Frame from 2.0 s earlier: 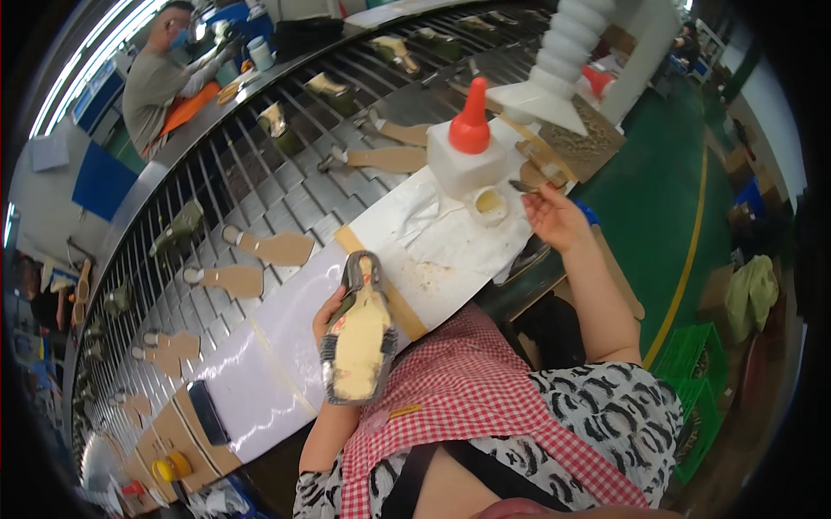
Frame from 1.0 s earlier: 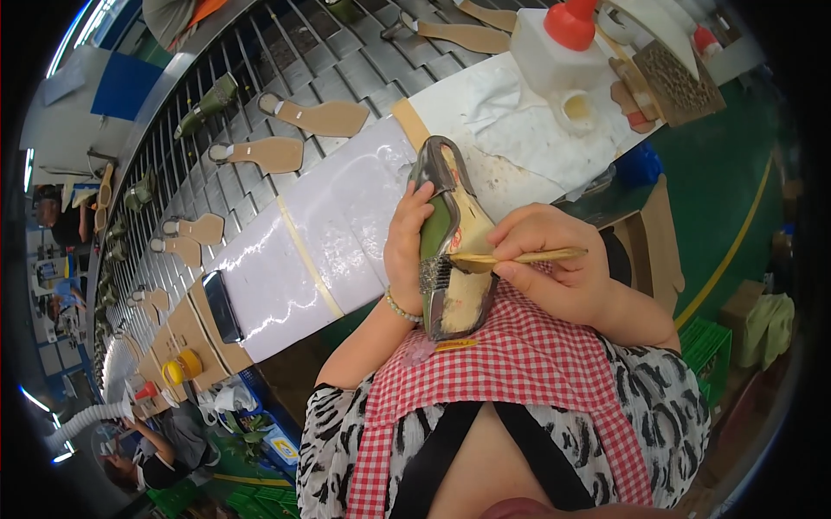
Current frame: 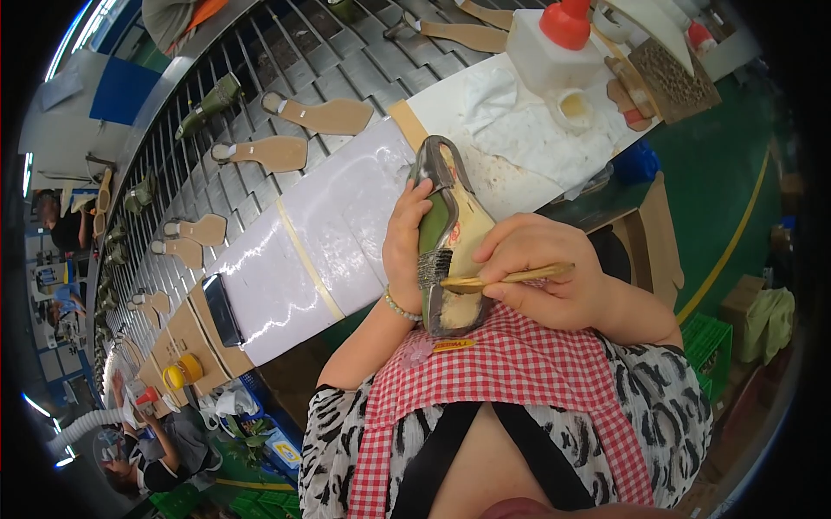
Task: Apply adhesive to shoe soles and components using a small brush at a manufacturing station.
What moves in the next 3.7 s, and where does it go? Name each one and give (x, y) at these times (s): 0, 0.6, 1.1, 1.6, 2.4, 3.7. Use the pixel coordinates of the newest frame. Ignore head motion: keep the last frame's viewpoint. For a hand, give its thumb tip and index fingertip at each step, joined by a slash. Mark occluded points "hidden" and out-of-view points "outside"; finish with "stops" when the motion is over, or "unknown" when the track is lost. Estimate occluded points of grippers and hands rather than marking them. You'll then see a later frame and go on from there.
small wooden-handled brush: (504, 278) (532, 159) (502, 226) (514, 243) (499, 162) (442, 122)
metallic shoe on green last: (451, 236) (411, 212) (439, 222) (446, 231) (331, 159) (281, 32)
metallic shoe on green last: (210, 104) (210, 104) (210, 104) (210, 104) (210, 104) (228, 90)
left hand: (454, 230)/(426, 201) (399, 251)/(426, 182) (450, 293)/(462, 213) (452, 306)/(472, 233) (291, 140)/(333, 116) (222, 109)/(206, 89)
right hand: (500, 285)/(499, 276) (548, 154)/(533, 144) (495, 240)/(489, 228) (505, 251)/(501, 235) (505, 176)/(499, 165) (445, 123)/(445, 117)

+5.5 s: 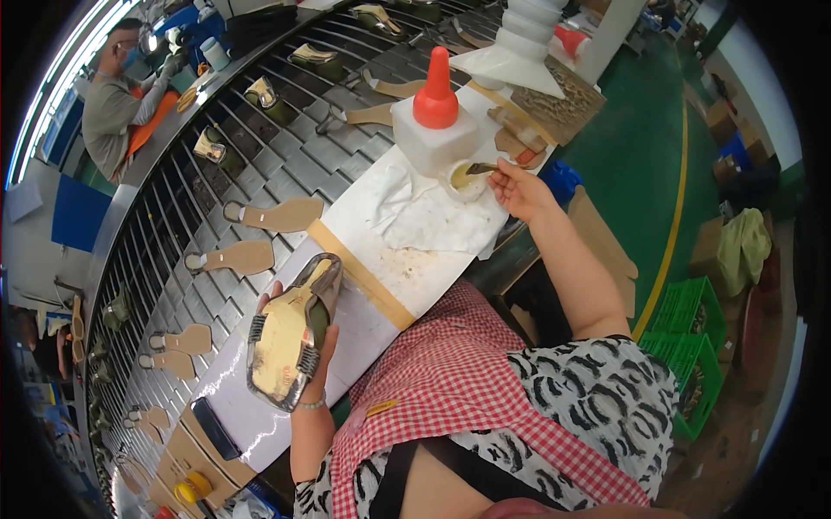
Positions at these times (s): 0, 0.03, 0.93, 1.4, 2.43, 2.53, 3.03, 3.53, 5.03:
small wooden-handled brush: (491, 167) (492, 167) (405, 332) (396, 356) (380, 291) (369, 309) (376, 328) (376, 323) (391, 320)
metallic shoe on green last: (293, 332) (296, 334) (372, 343) (371, 347) (331, 337) (353, 339) (365, 341) (370, 340) (378, 337)
left hand: (336, 324)/(280, 292) (340, 326)/(279, 292) (397, 339)/(328, 317) (396, 345)/(327, 321) (322, 366)/(324, 310) (351, 378)/(348, 318) (371, 387)/(368, 324) (372, 387)/(372, 324) (377, 381)/(379, 321)
right hand: (498, 161)/(496, 167) (499, 161)/(496, 168) (413, 336)/(400, 328) (399, 360)/(388, 354) (386, 289)/(377, 280) (374, 316)/(364, 305) (374, 342)/(366, 334) (375, 343)/(368, 334) (387, 338)/(382, 329)

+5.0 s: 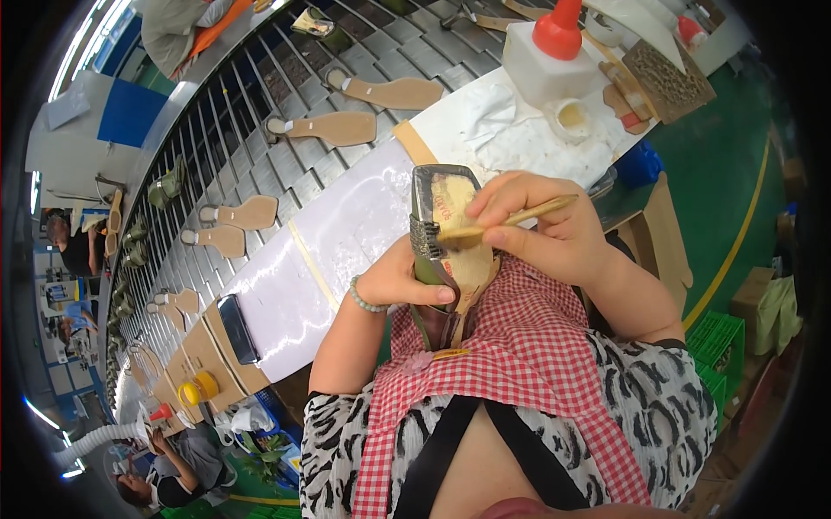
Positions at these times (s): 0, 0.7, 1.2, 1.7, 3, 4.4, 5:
small wooden-handled brush: (503, 223) (489, 233) (488, 182) (449, 146) (410, 226) (409, 240) (401, 244)
metallic shoe on green last: (451, 254) (443, 245) (298, 184) (234, 73) (260, 67) stops
left hand: (452, 296)/(465, 232) (441, 289)/(455, 228) (251, 161)/(285, 141) (237, 75)/(227, 66) (305, 307)/(272, 305) unknown
right hand: (491, 243)/(490, 231) (485, 248)/(483, 237) (490, 186)/(490, 177) (447, 148)/(453, 143) (410, 225)/(408, 217) (406, 241)/(403, 233) (400, 247)/(397, 239)

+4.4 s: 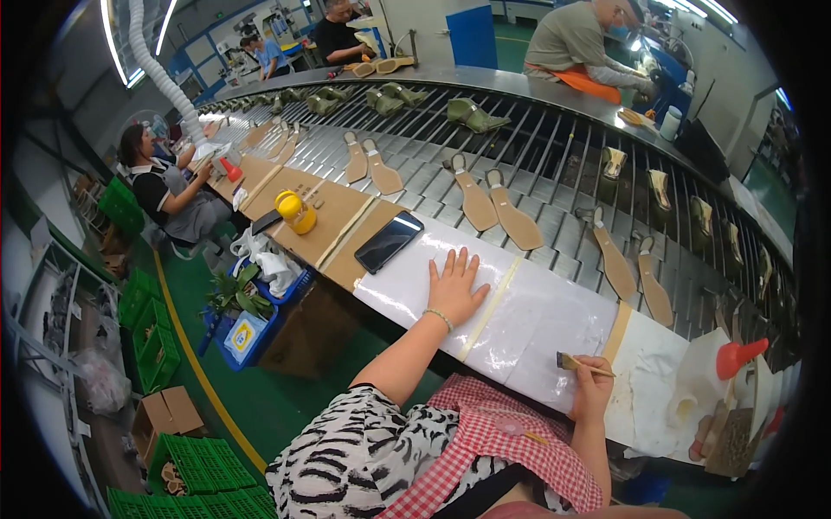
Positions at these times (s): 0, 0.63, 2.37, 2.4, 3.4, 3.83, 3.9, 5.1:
small wooden-handled brush: (582, 367) (576, 364) (564, 359) (565, 359) (566, 355) (570, 318) (570, 320) (564, 315)
metallic shoe on green last: (475, 117) (475, 117) (475, 117) (475, 117) (475, 117) (475, 117) (480, 115) (464, 183)
right hand: (580, 366)/(584, 360) (574, 364)/(577, 359) (560, 359)/(563, 355) (561, 358)/(564, 353) (566, 354)/(570, 350) (569, 317)/(574, 317) (569, 321)/(573, 321) (567, 317)/(570, 315)

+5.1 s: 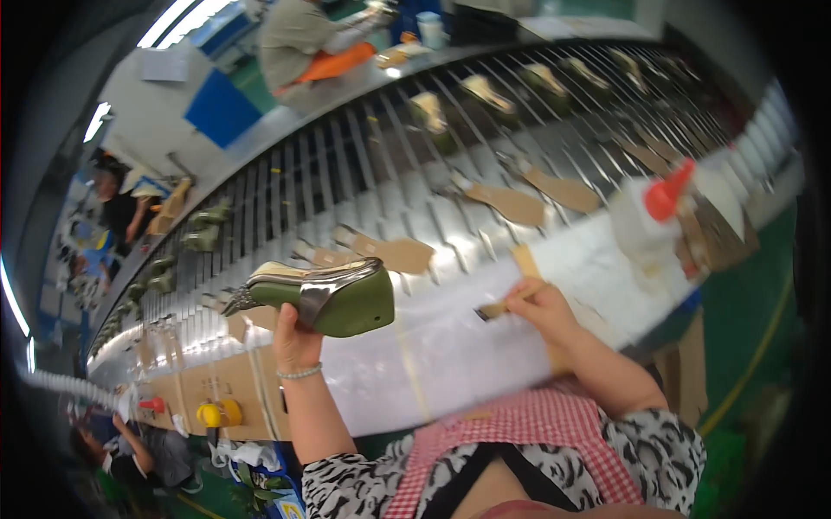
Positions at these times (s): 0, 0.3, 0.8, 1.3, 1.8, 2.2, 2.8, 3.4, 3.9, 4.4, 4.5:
small wooden-handled brush: (506, 304) (656, 269) (650, 264) (659, 265) (658, 260) (612, 397) (586, 412) (572, 431) (610, 361) (582, 399) (584, 402)
metallic shoe on green last: (316, 295) (399, 327) (460, 334) (473, 345) (494, 369) (530, 388) (532, 396) (524, 396) (494, 376) (527, 387) (529, 389)
left hand: (284, 307)/(291, 277) (412, 339)/(391, 308) (496, 341)/(467, 309) (508, 347)/(481, 309) (509, 354)/(484, 321) (531, 384)/(516, 358) (524, 384)/(518, 368) (520, 385)/(509, 366) (480, 403)/(505, 341) (526, 438)/(539, 375) (530, 438)/(543, 376)
right hand: (511, 303)/(510, 298) (650, 275)/(651, 270) (650, 265)/(653, 261) (659, 263)/(657, 261) (668, 260)/(663, 262) (614, 401)/(613, 389) (578, 419)/(579, 413) (569, 436)/(569, 430) (620, 361)/(615, 350) (570, 408)/(571, 401) (573, 413)/(574, 404)

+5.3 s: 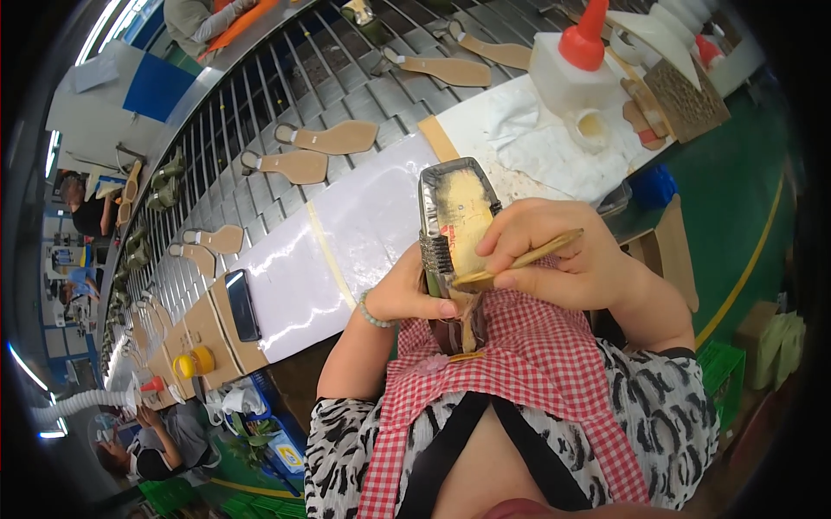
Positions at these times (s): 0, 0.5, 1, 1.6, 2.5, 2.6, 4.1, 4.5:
small wooden-handled brush: (513, 263) (486, 197) (470, 155) (446, 152) (576, 120) (585, 123) (608, 147) (467, 288)
metallic shoe on green last: (457, 253) (317, 205) (250, 74) (279, 70) stops
metallic shoe on green last: hidden (194, 64) (194, 64) (206, 132) (274, 258) (285, 260) (352, 299) (403, 293)
left hand: (453, 314)/(475, 247) (273, 190)/(308, 164) (262, 73)/(248, 68) (243, 136)/(221, 124) (234, 209)/(250, 213) (241, 210)/(258, 213) (428, 284)/(374, 223) (439, 283)/(394, 239)
right hand: (507, 278)/(502, 265) (487, 203)/(483, 192) (469, 156)/(473, 152) (445, 155)/(446, 149) (576, 122)/(581, 116) (583, 125)/(588, 120) (624, 152)/(615, 147) (467, 294)/(456, 282)

